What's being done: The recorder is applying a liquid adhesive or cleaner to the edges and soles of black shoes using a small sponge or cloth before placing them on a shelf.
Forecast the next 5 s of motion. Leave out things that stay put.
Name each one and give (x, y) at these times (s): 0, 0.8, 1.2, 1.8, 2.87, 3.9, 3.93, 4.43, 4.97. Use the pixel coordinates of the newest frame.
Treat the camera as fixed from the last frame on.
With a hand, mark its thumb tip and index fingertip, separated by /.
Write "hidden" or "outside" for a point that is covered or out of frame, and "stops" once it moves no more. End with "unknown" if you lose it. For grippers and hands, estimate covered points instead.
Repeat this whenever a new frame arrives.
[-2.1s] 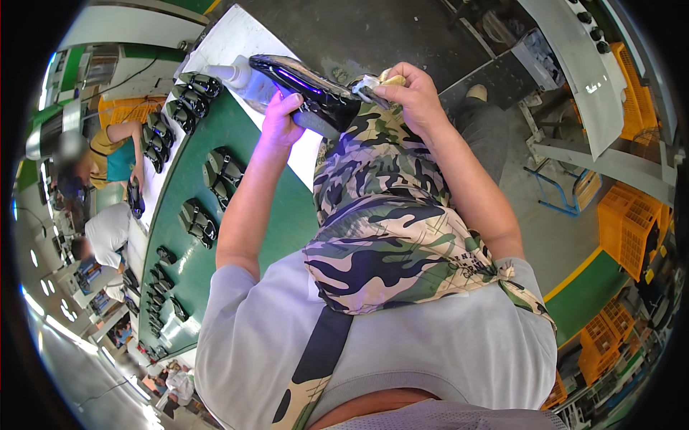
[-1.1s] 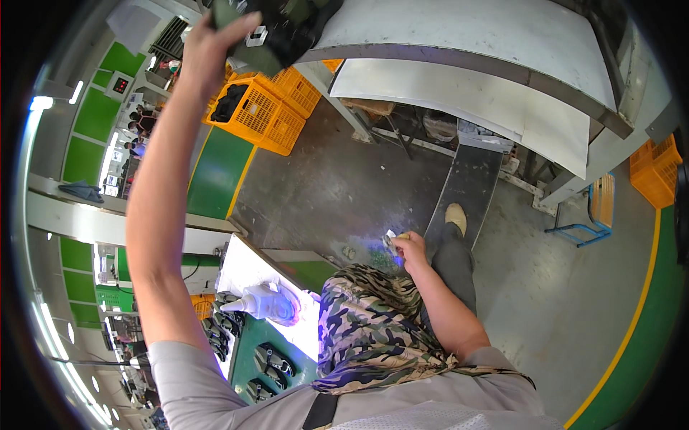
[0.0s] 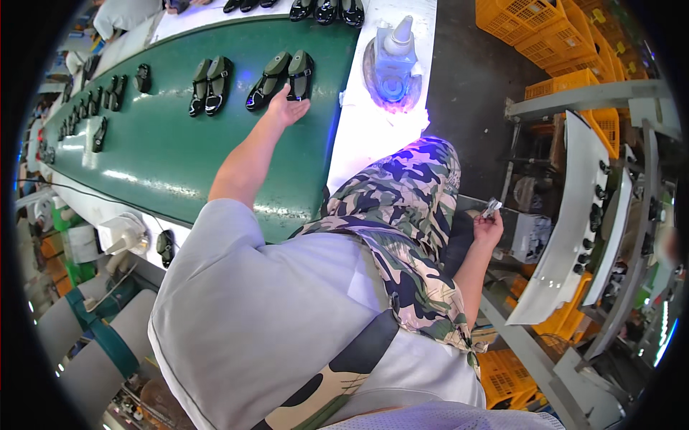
small cloth-tipped applicator brush: (491, 209) (503, 205) (496, 152) (488, 116) (513, 136) (473, 174) (476, 174) (485, 175) (512, 201)
black patent shoe: (300, 74) (298, 84) (325, 76) (431, 145) (447, 147) (451, 123) (451, 122) (473, 121) (599, 172)
left hand: (287, 84)/(301, 99) (308, 90)/(307, 88) (328, 91)/(335, 66) (432, 125)/(450, 106) (414, 163)/(430, 136) (434, 126)/(452, 112) (435, 124)/(453, 106) (461, 141)/(468, 114) (568, 172)/(585, 146)
right hand: (498, 210)/(494, 208) (510, 204)/(508, 203) (503, 154)/(504, 154) (485, 118)/(493, 119) (510, 142)/(521, 147) (466, 179)/(479, 181) (471, 178)/(482, 182) (482, 174)/(488, 178) (512, 201)/(512, 204)

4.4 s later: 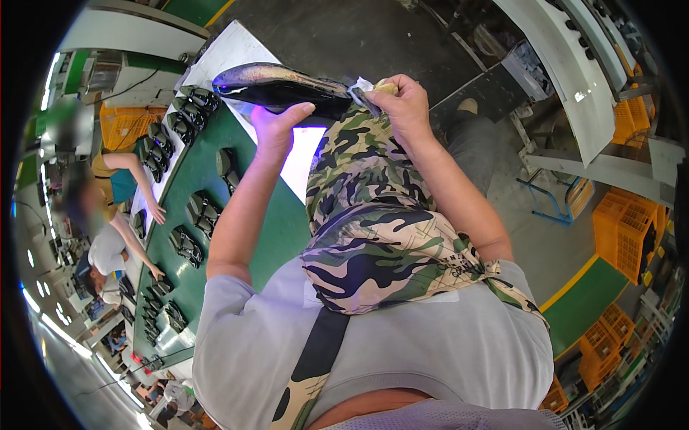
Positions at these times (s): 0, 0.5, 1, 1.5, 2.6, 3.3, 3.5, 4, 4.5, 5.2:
small cloth-tipped applicator brush: (371, 91) (438, 73) (430, 98) (445, 102) (459, 94) (313, 68) (286, 76) (302, 97) (319, 74) (340, 68)
black patent shoe: (282, 92) outside hidden hidden hidden hidden hidden hidden hidden hidden
black patent shoe: (227, 169) (227, 169) (227, 169) (227, 169) (239, 161) (237, 155) (260, 163) (280, 143) (311, 128) (317, 153)
left hand: (309, 105)/(295, 81) (387, 6)/outside unknown
right hand: (368, 95)/(378, 90) (438, 74)/(444, 75) (431, 97)/(438, 99) (447, 98)/(451, 100) (464, 86)/(462, 88) (314, 69)/(320, 60) (287, 80)/(295, 70) (301, 100)/(308, 89) (320, 81)/(329, 69) (342, 73)/(351, 64)

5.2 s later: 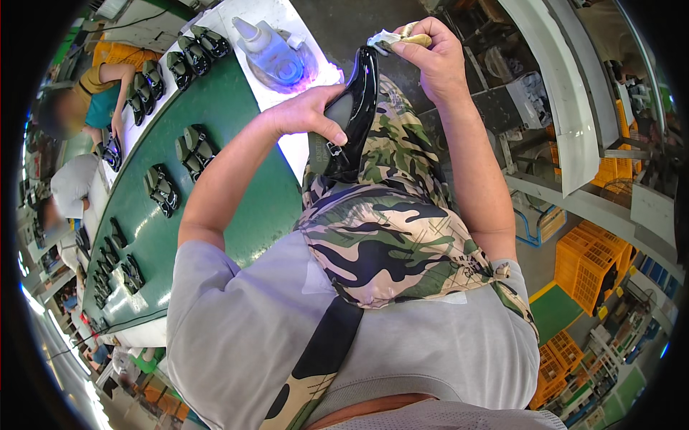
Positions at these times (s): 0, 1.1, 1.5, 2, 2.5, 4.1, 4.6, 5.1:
small cloth-tipped applicator brush: (395, 41) (399, 89) (412, 83) (458, 87) (442, 108) (444, 107) (455, 111) (468, 104)
black patent shoe: (348, 116) (333, 87) (337, 59) outside hidden hidden hidden hidden
black patent shoe: (203, 147) (203, 147) (203, 147) (203, 147) (203, 147) (203, 147) (203, 147) (224, 132)
left hand: (343, 143)/(362, 106) (318, 79)/(331, 66) (325, 77)/(323, 48) outside unknown
right hand: (396, 46)/(408, 41) (402, 94)/(415, 89) (410, 89)/(423, 87) (462, 87)/(464, 91) (447, 103)/(450, 108) (448, 108)/(451, 110) (463, 107)/(459, 108) (476, 101)/(471, 100)

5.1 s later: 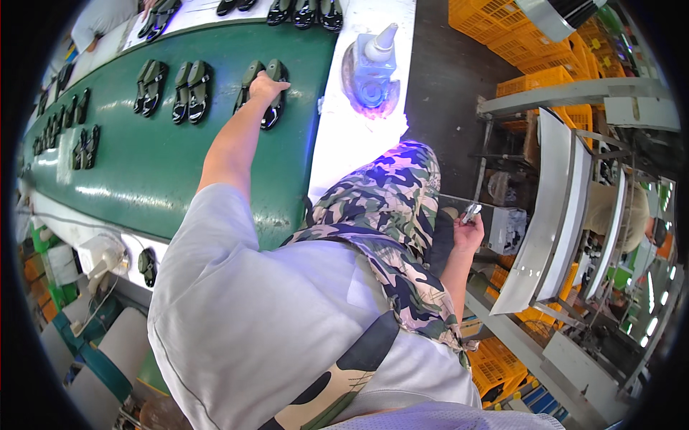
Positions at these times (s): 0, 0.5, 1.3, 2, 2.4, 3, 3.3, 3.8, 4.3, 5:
small cloth-tipped applicator brush: (470, 213) (469, 182) (456, 164) (453, 140) (457, 149) (476, 137) (459, 143) (439, 178) (455, 173) (481, 185)
black patent shoe: (273, 94) (252, 160) (307, 145) (433, 174) (447, 177) (451, 177) (459, 182) (446, 150) (449, 147) (510, 186)
left hand: (288, 85)/(264, 77) (252, 181)/(265, 164) (285, 146)/(297, 132) (402, 158)/(420, 128) (407, 160)/(428, 133) (387, 180)/(410, 158) (397, 181)/(428, 157) (404, 145)/(418, 130) (411, 135)/(423, 115) (462, 179)/(471, 153)
right hand: (478, 214)/(475, 211) (479, 184)/(477, 182) (465, 163)/(465, 164) (452, 140)/(459, 141) (456, 146)/(463, 145) (474, 139)/(483, 144) (458, 147)/(468, 151) (438, 182)/(449, 182) (454, 175)/(458, 177) (482, 185)/(482, 188)

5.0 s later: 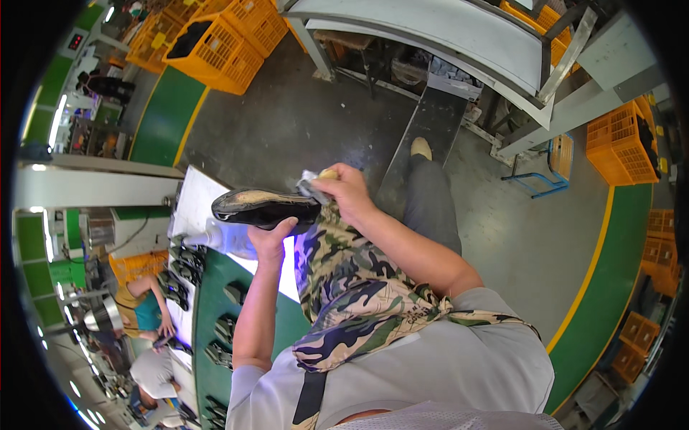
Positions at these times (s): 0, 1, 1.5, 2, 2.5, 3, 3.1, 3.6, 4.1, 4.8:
small cloth-tipped applicator brush: (315, 183) (377, 161) (394, 156) (299, 188) (256, 228) (255, 232) (257, 232) (268, 215) (234, 233) (233, 251)
black patent shoe: (266, 210) (309, 3) hidden hidden hidden hidden hidden hidden hidden hidden
black patent shoe: (237, 293) (237, 293) (237, 293) (259, 287) (295, 317) (301, 315) (301, 316) (242, 297) (253, 289) (255, 264)
left hand: (294, 219)/(275, 199) outside (252, 289)/(229, 288) (255, 277)/(245, 285) (308, 335)/(300, 317) (311, 319)/(306, 323) (309, 319)/(307, 322) (242, 302)/(236, 288) (242, 279)/(226, 273) (260, 268)/(237, 254)
right hand: (313, 184)/(322, 179) (378, 159)/(384, 159) (395, 149)/(396, 151) (301, 185)/(301, 178) (258, 226)/(258, 223) (259, 231)/(258, 229) (259, 230)/(258, 227) (263, 209)/(264, 205) (236, 234)/(237, 227) (231, 254)/(231, 241)

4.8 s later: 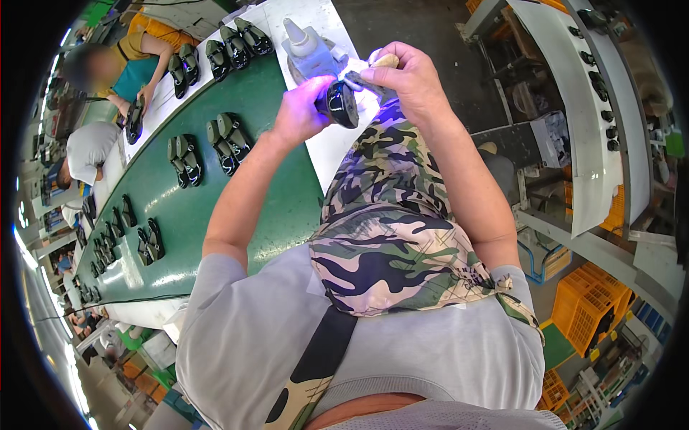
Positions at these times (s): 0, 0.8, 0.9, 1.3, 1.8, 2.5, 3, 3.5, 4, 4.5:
small cloth-tipped applicator brush: (367, 73) (360, 72) (358, 82) (373, 112) (401, 102) (442, 94) (465, 133) (465, 125) (470, 134) (475, 134)
black patent shoe: (338, 104) (333, 123) (334, 120) (330, 109) (340, 98) (391, 66) hidden (618, 31) hidden hidden
left hand: (337, 112)/(335, 80) (330, 134)/(348, 113) (329, 128)/(346, 113) (322, 104)/(336, 96) (321, 86)/(340, 79) (391, 86)/(383, 53) unknown
right hand: (366, 73)/(374, 64) (359, 78)/(370, 72) (357, 86)/(368, 80) (371, 118)/(384, 109) (399, 109)/(410, 105) (437, 96)/(446, 98) (467, 130)/(469, 135) (465, 124)/(469, 128) (474, 131)/(476, 134) (479, 129)/(479, 131)

